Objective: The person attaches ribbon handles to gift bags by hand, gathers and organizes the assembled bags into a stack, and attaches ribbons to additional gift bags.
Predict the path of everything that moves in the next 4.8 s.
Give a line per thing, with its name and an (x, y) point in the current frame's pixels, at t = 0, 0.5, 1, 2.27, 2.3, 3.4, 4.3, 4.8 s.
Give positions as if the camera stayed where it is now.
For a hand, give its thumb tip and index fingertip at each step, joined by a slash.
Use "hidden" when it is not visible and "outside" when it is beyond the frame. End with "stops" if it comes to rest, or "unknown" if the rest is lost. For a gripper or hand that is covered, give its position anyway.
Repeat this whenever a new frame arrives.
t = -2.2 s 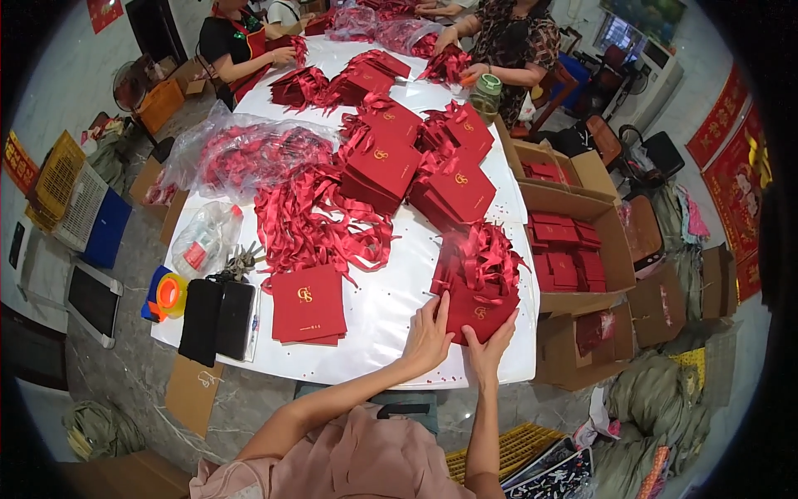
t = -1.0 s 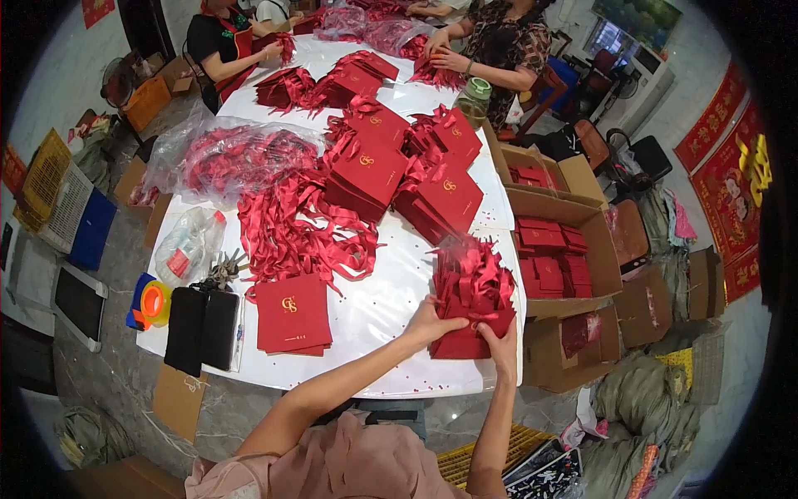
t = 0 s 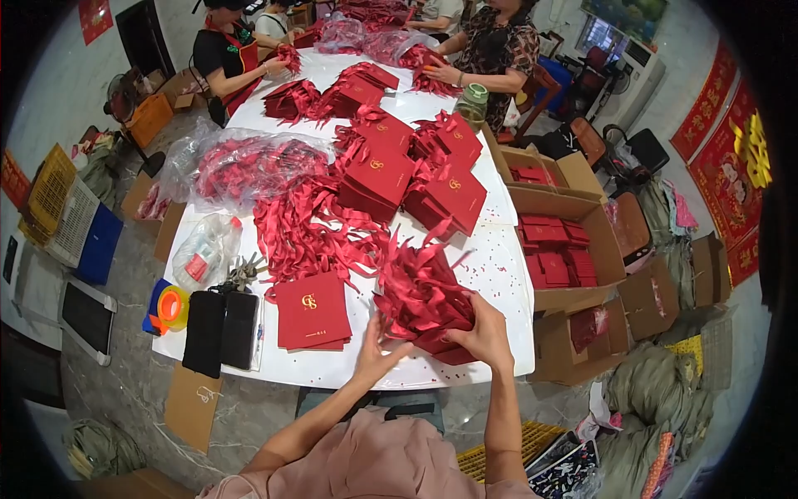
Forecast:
stack of red gift bags with ribbon handles: (430, 307) (408, 310) (409, 311) (402, 319) stops
left hand: (410, 345)/(386, 310) (378, 307)/(366, 286) (389, 317)/(390, 303) (381, 325)/(381, 315) (380, 327)/(381, 316) (385, 322)/(383, 314) (381, 320)/(379, 321) (380, 318)/(375, 324)
right hand: (449, 332)/(460, 297) (420, 343)/(433, 305) (420, 343)/(436, 308) unknown

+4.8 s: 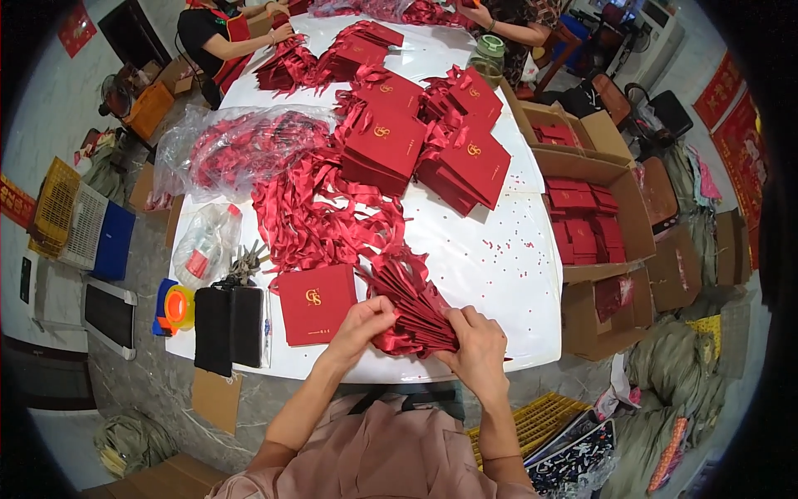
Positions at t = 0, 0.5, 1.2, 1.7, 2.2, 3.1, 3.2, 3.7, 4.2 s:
stack of red gift bags with ribbon handles: (415, 309) (412, 310) (414, 309) (425, 313) (432, 317) (448, 325) (448, 324) (443, 329) (442, 333)
left hand: (393, 311)/(388, 318) (376, 308)/(370, 313) (383, 276)/(393, 257) (428, 360)/(408, 263) (423, 347)/(417, 278) (432, 357)/(414, 273) (432, 360)/(411, 275) (424, 358)/(410, 286) (420, 358)/(411, 293)
right hand: (436, 353)/(446, 313) (435, 352)/(445, 312) (432, 351)/(446, 311) (436, 350)/(455, 311) (441, 356)/(461, 300) (518, 342)/(493, 311) (518, 334)/(493, 306) (505, 315)/(488, 310) (540, 301)/(530, 285)

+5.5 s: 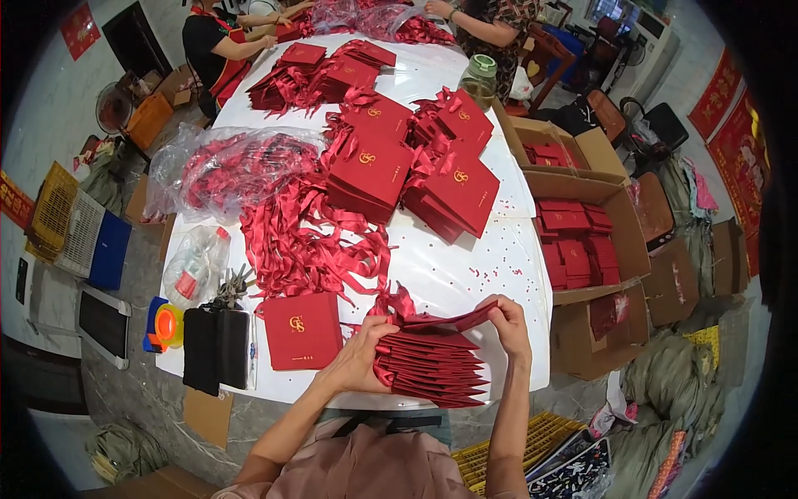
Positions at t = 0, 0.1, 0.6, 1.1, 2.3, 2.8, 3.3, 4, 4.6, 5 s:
stack of red gift bags with ribbon handles: (426, 363) (428, 362) (429, 353) (431, 354) (419, 349) stops
single red gift bag with ribbon handles: (449, 321) (450, 315) (432, 320) hidden hidden hidden hidden hidden hidden hidden
left hand: (401, 384)/(396, 326) (400, 385)/(396, 326) (406, 382)/(386, 304) (409, 382)/(394, 301) (381, 345)/(381, 337) (370, 349)/(360, 345) (391, 382)/(374, 361) (410, 388)/(372, 350) (404, 386)/(387, 362) (404, 390)/(394, 360)
right hand: (485, 309)/(479, 311) (478, 305)/(473, 305) (467, 328)/(457, 325) (500, 391)/(471, 331) (433, 385)/(460, 347) stops

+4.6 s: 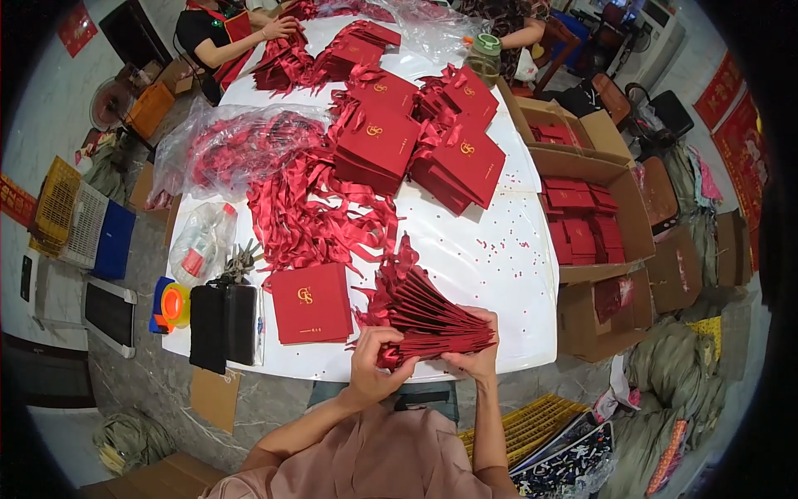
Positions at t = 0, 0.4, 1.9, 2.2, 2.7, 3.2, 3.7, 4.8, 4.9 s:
left hand: (412, 358)/(395, 332) (411, 361)/(402, 329) (378, 332)/(377, 332) (362, 325)/(357, 309) (375, 332)/(371, 323) (382, 316)/(393, 289) (371, 310)/(383, 305) (396, 298)/(409, 273) (396, 296)/(410, 270)

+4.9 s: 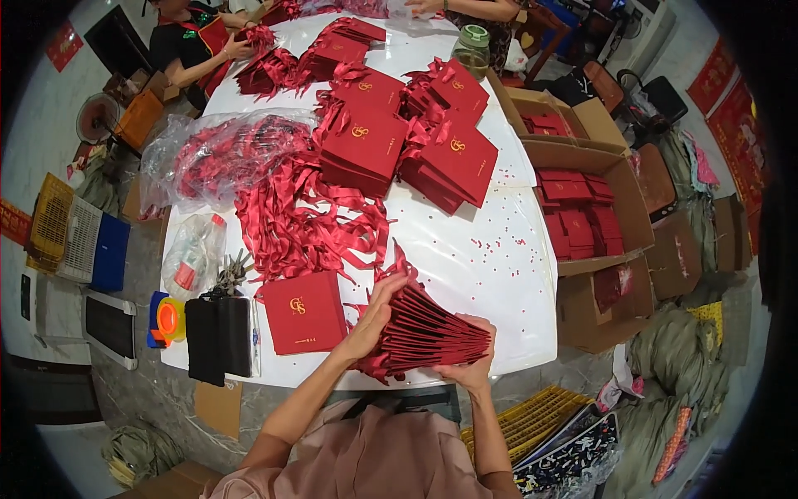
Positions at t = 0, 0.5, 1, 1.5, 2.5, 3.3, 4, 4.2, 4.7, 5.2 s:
left hand: (390, 304)/(403, 275) (393, 304)/(410, 269) (411, 369)/(402, 284) (411, 368)/(391, 276) (414, 362)/(393, 277) (411, 359)/(401, 298) stops
right hand: (427, 369)/(466, 320) (425, 365)/(466, 318) (428, 359)/(467, 318) (437, 373)/(467, 314) (426, 366)/(466, 318) (431, 366)/(474, 317) (454, 362)/(472, 354) (455, 362)/(473, 355) (453, 360)/(474, 344) (454, 359)/(476, 340)

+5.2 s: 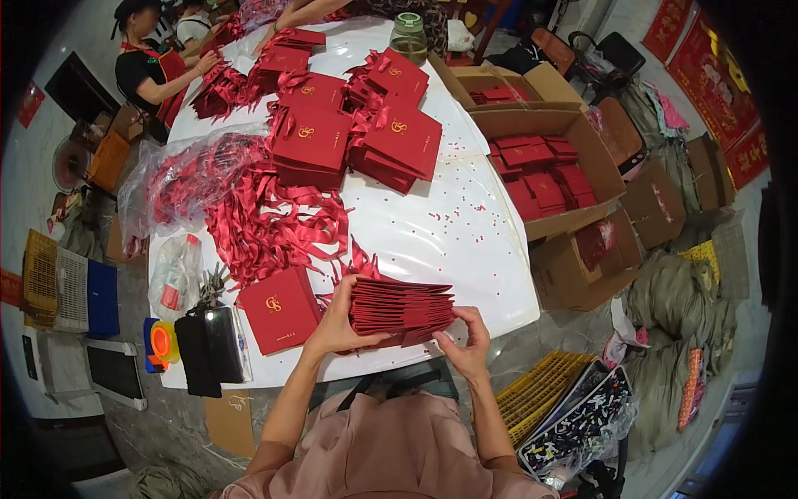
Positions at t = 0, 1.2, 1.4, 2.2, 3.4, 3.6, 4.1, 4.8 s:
stack of red gift bags with ribbon handles: (400, 309) (404, 298) (406, 280) (400, 281) (376, 222) (374, 219) (370, 214) (384, 233)
left hand: (387, 338)/(366, 281) (387, 318)/(373, 274) (391, 298)/(374, 248) (381, 276)/(372, 274) (357, 224)/(343, 224) (356, 220)/(342, 221) (355, 224)/(327, 226) (369, 318)/(332, 287)
right hand: (433, 333)/(451, 310) (415, 321)/(422, 290) (422, 301)/(430, 278) (417, 327)/(418, 307) (386, 273)/(388, 225) (393, 271)/(386, 223) (396, 261)/(384, 215) (517, 190)/(520, 186)

